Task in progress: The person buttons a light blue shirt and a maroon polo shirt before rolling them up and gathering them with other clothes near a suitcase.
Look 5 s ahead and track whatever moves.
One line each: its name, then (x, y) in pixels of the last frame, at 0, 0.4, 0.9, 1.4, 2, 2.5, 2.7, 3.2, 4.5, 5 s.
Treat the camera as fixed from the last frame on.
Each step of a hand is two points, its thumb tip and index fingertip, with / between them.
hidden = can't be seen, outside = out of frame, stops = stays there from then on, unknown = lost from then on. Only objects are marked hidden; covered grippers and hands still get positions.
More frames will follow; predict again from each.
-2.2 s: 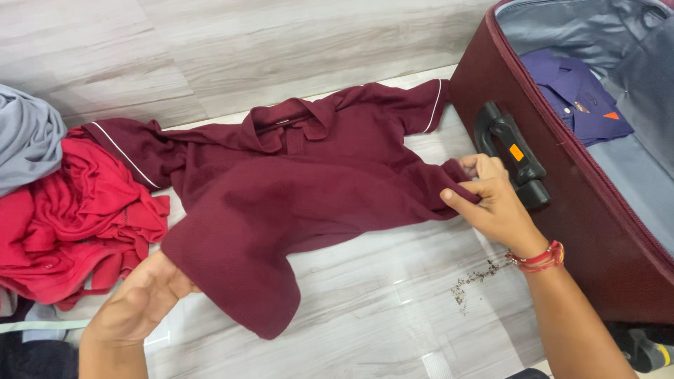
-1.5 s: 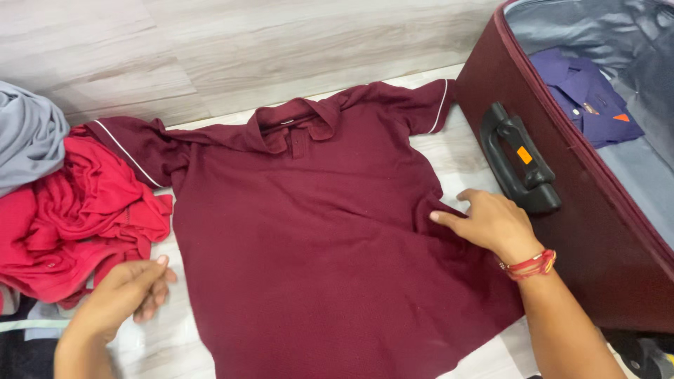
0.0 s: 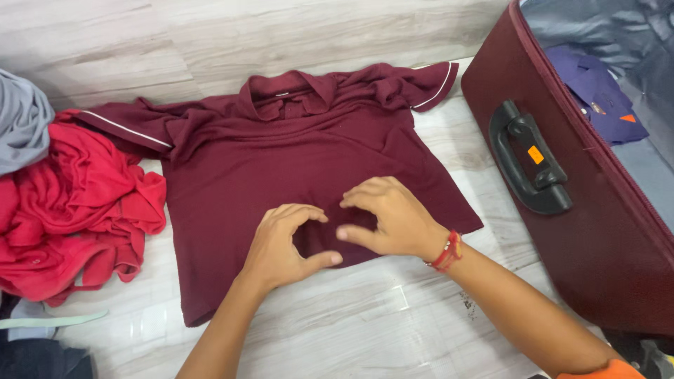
maroon polo shirt: (300, 174) (299, 172) (301, 178) (297, 187) (310, 179) (311, 185) (314, 182) (320, 178) (322, 185) (321, 200)
left hand: (335, 252)/(319, 218) (325, 234)/(319, 240) (297, 195)/(294, 198) (269, 190)/(258, 200) (319, 223)/(315, 200) (275, 201)/(281, 194) (304, 222)/(298, 187) (292, 217)/(295, 195) (313, 231)/(312, 204) (291, 203)/(281, 178)
right hand: (345, 234)/(348, 206) (359, 228)/(360, 217) (349, 266)/(344, 262) (348, 275)/(354, 261) (362, 235)/(368, 214) (344, 276)/(350, 263) (347, 239)/(353, 212) (370, 216)/(377, 199) (371, 215)/(377, 198) (348, 279)/(353, 282)

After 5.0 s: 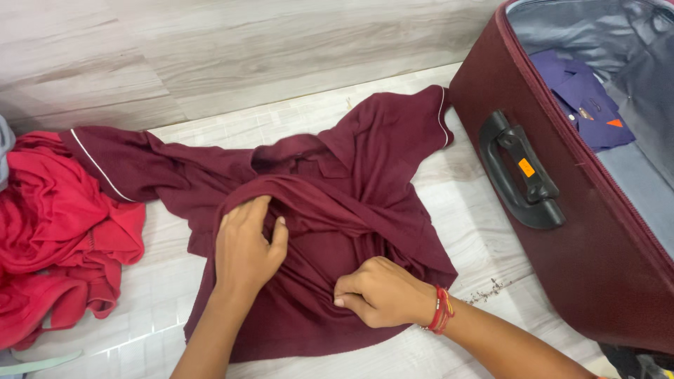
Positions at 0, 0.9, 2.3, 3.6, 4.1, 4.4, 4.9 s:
maroon polo shirt: (311, 216) (325, 207) (322, 213) (327, 231) (332, 238) (337, 239) (339, 236)
left hand: (279, 220)/(268, 195) (311, 247)/(319, 228) (314, 259)/(300, 213) (260, 188)/(270, 185) (262, 191)/(275, 185) (281, 210)/(260, 218) (317, 246)/(276, 221)
right hand: (341, 297)/(346, 299) (339, 261)/(341, 247) (379, 207)/(386, 183) (373, 251)/(371, 238) (417, 174)/(419, 166) (428, 174)/(425, 164) (383, 171)/(371, 171)

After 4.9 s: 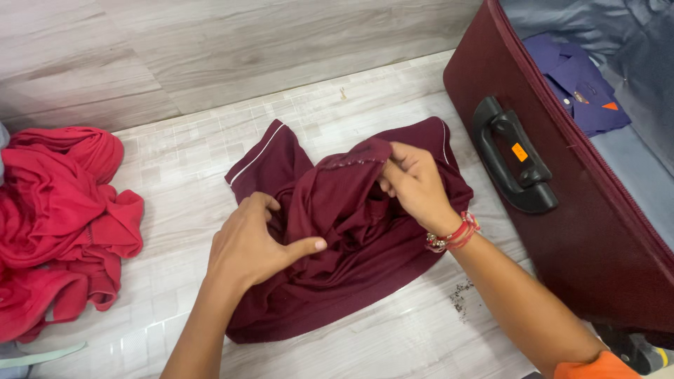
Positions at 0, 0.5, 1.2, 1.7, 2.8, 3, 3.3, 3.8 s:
maroon polo shirt: (337, 226) (326, 163) (290, 183) (327, 176) (303, 242) (287, 244) (276, 254) (263, 272)
left hand: (316, 237)/(275, 213) (224, 146)/(239, 170) (200, 148)/(201, 196) (360, 228)/(325, 206) (302, 233)/(284, 224) (204, 308)/(196, 303) (237, 310)/(224, 284) (163, 279)/(164, 257)
right hand: (379, 160)/(367, 160) (458, 42)/(447, 46) (314, 234)/(309, 233) (297, 218)/(292, 200) (354, 162)/(363, 144) (392, 132)/(392, 130) (303, 210)/(284, 171) (188, 159)/(172, 155)

